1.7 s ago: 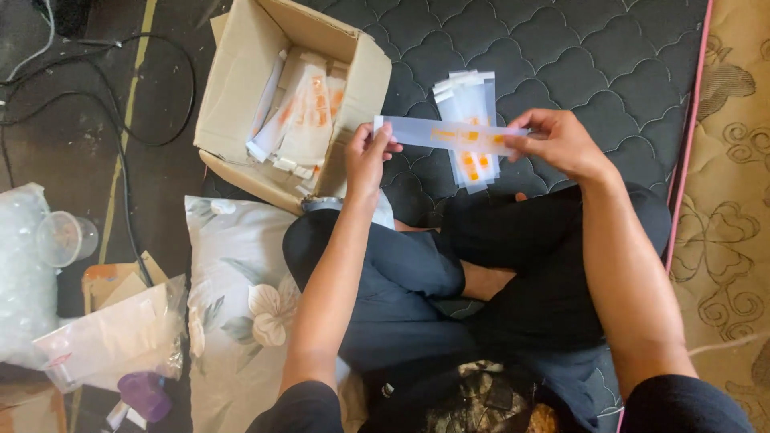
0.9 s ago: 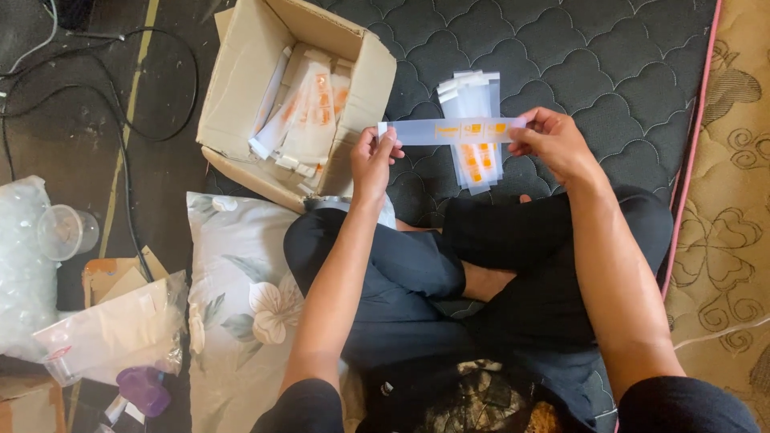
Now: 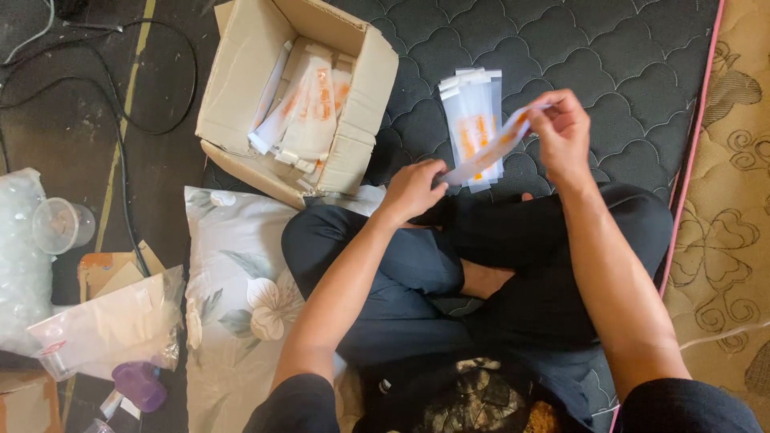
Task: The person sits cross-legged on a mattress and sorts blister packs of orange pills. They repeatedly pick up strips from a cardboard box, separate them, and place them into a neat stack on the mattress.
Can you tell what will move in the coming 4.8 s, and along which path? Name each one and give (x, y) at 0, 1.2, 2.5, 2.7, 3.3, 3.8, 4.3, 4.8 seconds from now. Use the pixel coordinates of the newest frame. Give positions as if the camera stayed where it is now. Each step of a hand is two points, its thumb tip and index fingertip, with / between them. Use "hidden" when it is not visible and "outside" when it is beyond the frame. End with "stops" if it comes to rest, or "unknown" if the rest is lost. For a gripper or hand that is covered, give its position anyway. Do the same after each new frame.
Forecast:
translucent strip with orange print: (496, 149) (442, 163) (437, 171) (437, 171) (475, 121) (487, 124) (506, 144) (488, 125)
left hand: (445, 186)/(446, 175) (438, 108)/(439, 107) (429, 118)/(430, 114) (430, 119)/(431, 115) (419, 114)/(418, 112) (437, 129)/(431, 131) (450, 146)/(445, 149) (424, 129)/(428, 135)
right hand: (529, 110)/(537, 105) (444, 205)/(444, 164) (438, 211)/(436, 196) (437, 211)/(437, 199) (533, 119)/(527, 128) (572, 129)/(518, 129) (495, 134)/(499, 135) (525, 124)/(528, 125)

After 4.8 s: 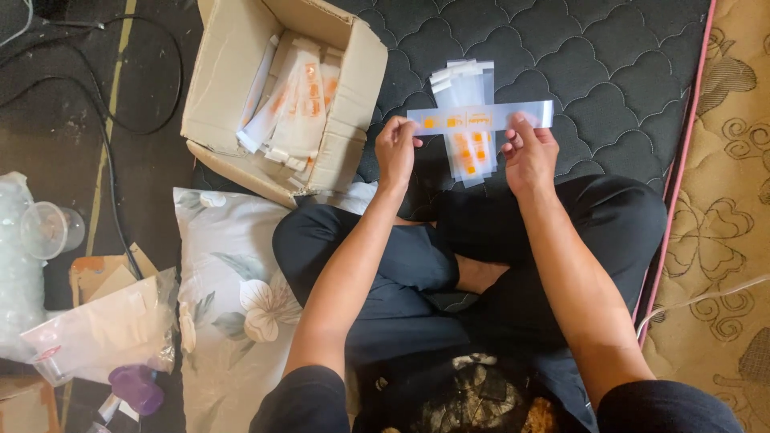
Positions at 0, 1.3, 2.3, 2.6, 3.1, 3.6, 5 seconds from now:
translucent strip with orange print: (480, 118) (507, 122) (439, 152) (432, 154) (436, 156) (441, 154) (461, 135)
left hand: (415, 123)/(419, 129) (438, 155)/(435, 157) (421, 117)/(423, 113) (419, 115)/(418, 110) (425, 118)/(423, 113) (427, 118)/(426, 112) (447, 138)/(448, 130)
right hand: (517, 116)/(520, 117) (536, 107)/(537, 112) (438, 181)/(443, 173) (434, 218)/(431, 204) (436, 221)/(431, 208) (439, 218)/(443, 209) (463, 160)/(454, 154)

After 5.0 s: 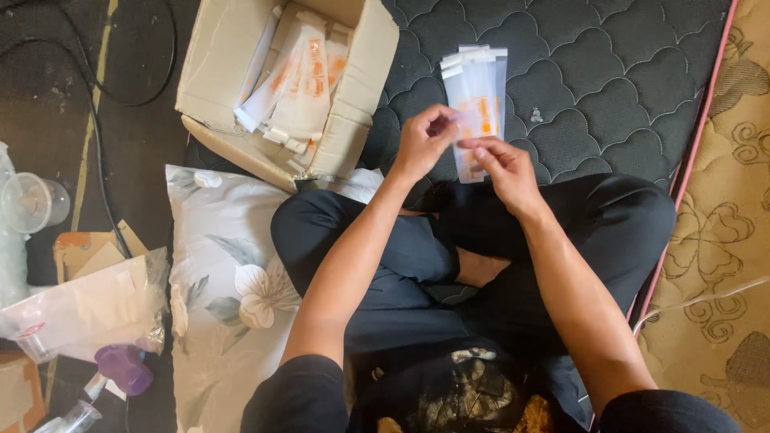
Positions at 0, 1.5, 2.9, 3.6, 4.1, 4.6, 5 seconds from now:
translucent strip with orange print: (474, 124) (432, 146) (532, 129) (481, 115) (478, 116) stops
left hand: (458, 126)/(460, 118) (424, 93)/(424, 90) (478, 150)/(474, 143) (413, 108)/(417, 105) (410, 107)/(414, 105) stops
right hand: (475, 150)/(465, 143) (436, 201)/(429, 207) (477, 140)/(482, 150) (525, 117)/(523, 121) stops

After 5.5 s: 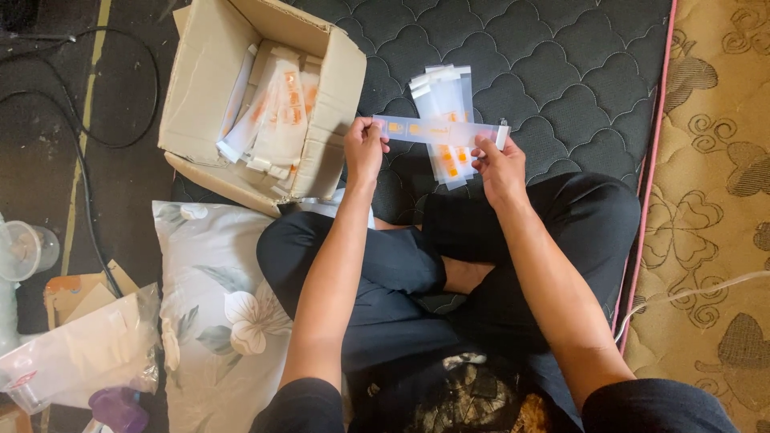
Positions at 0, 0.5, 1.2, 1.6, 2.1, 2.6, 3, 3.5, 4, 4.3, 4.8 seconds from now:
translucent strip with orange print: (440, 131) (473, 154) (427, 158) (419, 153) (420, 158) (416, 170) (419, 170) (436, 154) (465, 151) (459, 156) (448, 151)
left hand: (376, 126)/(381, 122) (417, 169)/(424, 160) (405, 126)/(406, 127) (398, 115)/(397, 115) (393, 119)/(398, 120) (393, 131)/(394, 129) (400, 130)/(400, 129) (383, 145)/(383, 141) (424, 175)/(419, 169) (406, 161)/(407, 161) (389, 154)/(390, 150)
right hand: (478, 137)/(481, 135) (485, 133)/(487, 131) (422, 190)/(424, 186) (425, 205)/(414, 206) (431, 216)/(417, 217) (424, 225)/(410, 229) (425, 225)/(408, 225) (492, 190)/(491, 185) (429, 150)/(430, 152) (435, 153)/(442, 153) (500, 145)/(498, 145)

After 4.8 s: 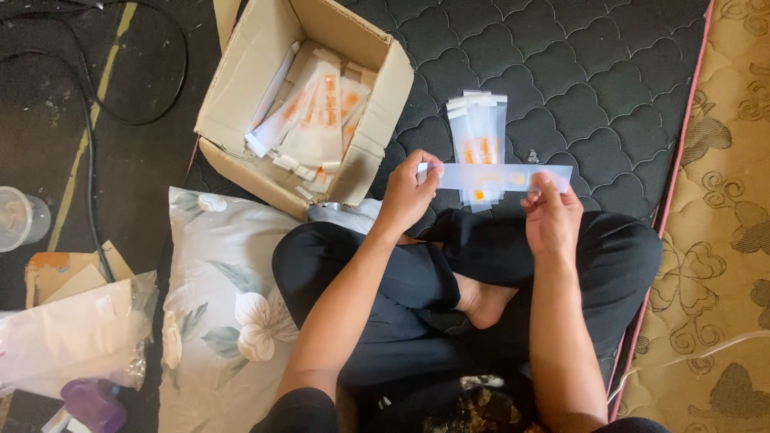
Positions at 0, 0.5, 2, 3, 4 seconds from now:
translucent strip with orange print: (494, 177) (476, 159) (505, 189) (455, 215) (458, 203)
left hand: (439, 173)/(439, 169) (421, 153)/(422, 150) (445, 216)/(444, 217) (449, 152)/(452, 153) (448, 140)/(450, 140)
right hand: (543, 177)/(541, 177) (537, 159)/(538, 158) (553, 174)/(556, 172) (458, 248)/(457, 235) (460, 251)/(459, 248)

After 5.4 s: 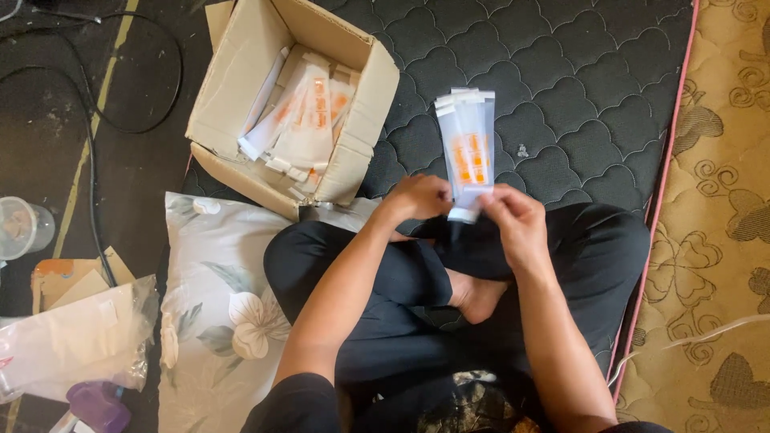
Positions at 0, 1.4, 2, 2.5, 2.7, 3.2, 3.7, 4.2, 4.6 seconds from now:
translucent strip with orange print: (467, 198) (443, 176) (440, 175) (456, 147) (460, 151) (462, 148) (453, 151) stops
translucent strip with orange print: (314, 114) (314, 114) (314, 114) (314, 114) (314, 114) (314, 114) (314, 114) (322, 106) (309, 83)
left hand: (450, 204)/(447, 208) (430, 138)/(430, 141) (427, 138)/(428, 142) (443, 118)/(441, 119) (457, 120)/(455, 118) (467, 115)/(465, 114) (268, 102)/(275, 102) (313, 149)/(317, 145) (291, 111)/(295, 110)
right hand: (482, 196)/(479, 197) (463, 235)/(447, 234) (461, 234)/(448, 232) (471, 196)/(472, 193) (471, 191)/(476, 189) (473, 183)/(478, 177) (315, 124)/(310, 119) (332, 138)/(341, 116) (310, 105)/(308, 113)

